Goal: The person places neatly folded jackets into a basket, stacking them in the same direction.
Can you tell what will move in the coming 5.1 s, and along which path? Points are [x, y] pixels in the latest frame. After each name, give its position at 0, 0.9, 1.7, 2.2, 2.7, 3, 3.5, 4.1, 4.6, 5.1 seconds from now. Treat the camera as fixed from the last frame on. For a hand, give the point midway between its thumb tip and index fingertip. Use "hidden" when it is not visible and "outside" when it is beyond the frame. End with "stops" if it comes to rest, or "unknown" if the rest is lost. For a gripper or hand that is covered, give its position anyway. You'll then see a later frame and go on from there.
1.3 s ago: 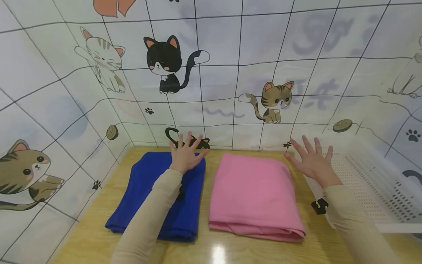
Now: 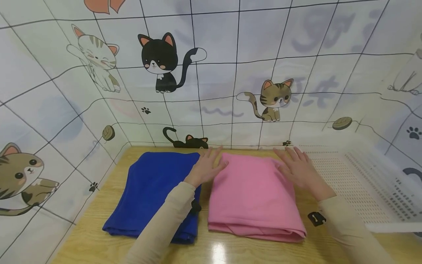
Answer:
folded pink jacket: [253, 195] [253, 195] [254, 195] [254, 196] [248, 194] [243, 192] [243, 190] [247, 186] [254, 187] [263, 182]
left hand: [228, 153] [231, 169] [230, 177] [229, 178] [222, 174] [219, 172] [217, 170] [220, 167] [226, 165] [235, 160]
right hand: [278, 157] [279, 171] [281, 177] [284, 180] [276, 178] [271, 176] [270, 171] [276, 168] [284, 167] [293, 162]

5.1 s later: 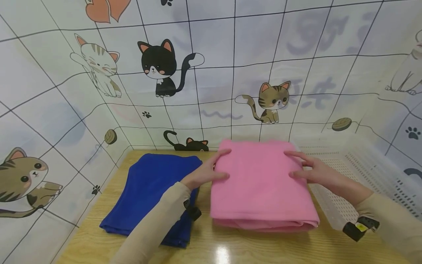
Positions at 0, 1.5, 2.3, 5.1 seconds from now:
folded pink jacket: [261, 183] [297, 169] [315, 167] [363, 179]
left hand: [233, 162] [262, 152] [276, 150] [330, 172]
right hand: [291, 163] [330, 148] [349, 146] [396, 151]

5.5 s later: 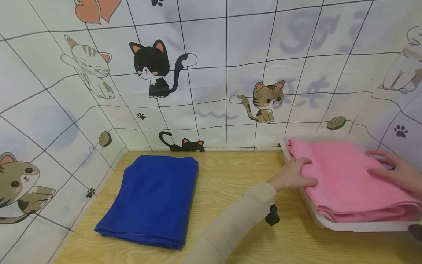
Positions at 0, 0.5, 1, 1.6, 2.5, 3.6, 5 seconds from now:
folded pink jacket: [347, 180] [342, 178] [338, 181] stops
left hand: [318, 172] [317, 177] [312, 187] [314, 188] [301, 168] [271, 164] [238, 161]

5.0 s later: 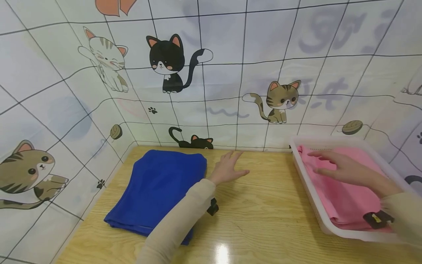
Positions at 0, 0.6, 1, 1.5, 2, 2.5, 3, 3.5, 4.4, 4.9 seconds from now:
left hand: [249, 161] [240, 159] [235, 159] [227, 158] [219, 160] [209, 159] [197, 160] [178, 163] [148, 165] [145, 169]
right hand: [314, 163] [303, 161] [296, 158] [282, 155] [273, 155] [264, 157] [257, 160] [251, 164] [239, 171] [229, 175]

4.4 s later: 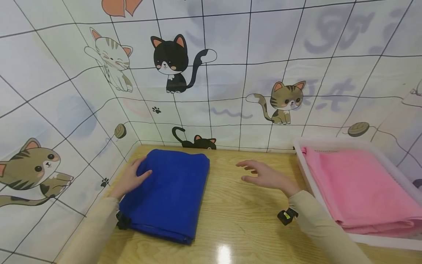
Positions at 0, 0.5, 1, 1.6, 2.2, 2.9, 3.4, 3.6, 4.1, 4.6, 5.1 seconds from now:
folded blue jacket: [167, 193] [167, 193] [167, 193] [168, 194] [177, 195] [179, 196] [180, 196] [182, 197] [187, 198] [194, 198] [204, 195]
left hand: [151, 164] [148, 168] [147, 173] [148, 174] [153, 179] [154, 185] [156, 185] [157, 185] [163, 183] [172, 181] [181, 177]
right hand: [242, 172] [232, 176] [225, 183] [216, 188] [212, 181] [210, 182] [210, 183] [211, 182] [217, 181] [223, 179] [232, 178]

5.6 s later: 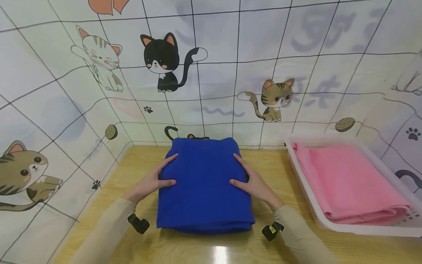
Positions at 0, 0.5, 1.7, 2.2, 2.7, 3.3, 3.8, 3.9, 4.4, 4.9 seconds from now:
folded blue jacket: [205, 183] [212, 178] [230, 171] [237, 171] [244, 174] [250, 170] [259, 172] [260, 172] [272, 175] [288, 179]
left hand: [179, 168] [184, 164] [199, 158] [206, 157] [213, 156] [217, 152] [224, 151] [226, 151] [237, 150] [253, 151]

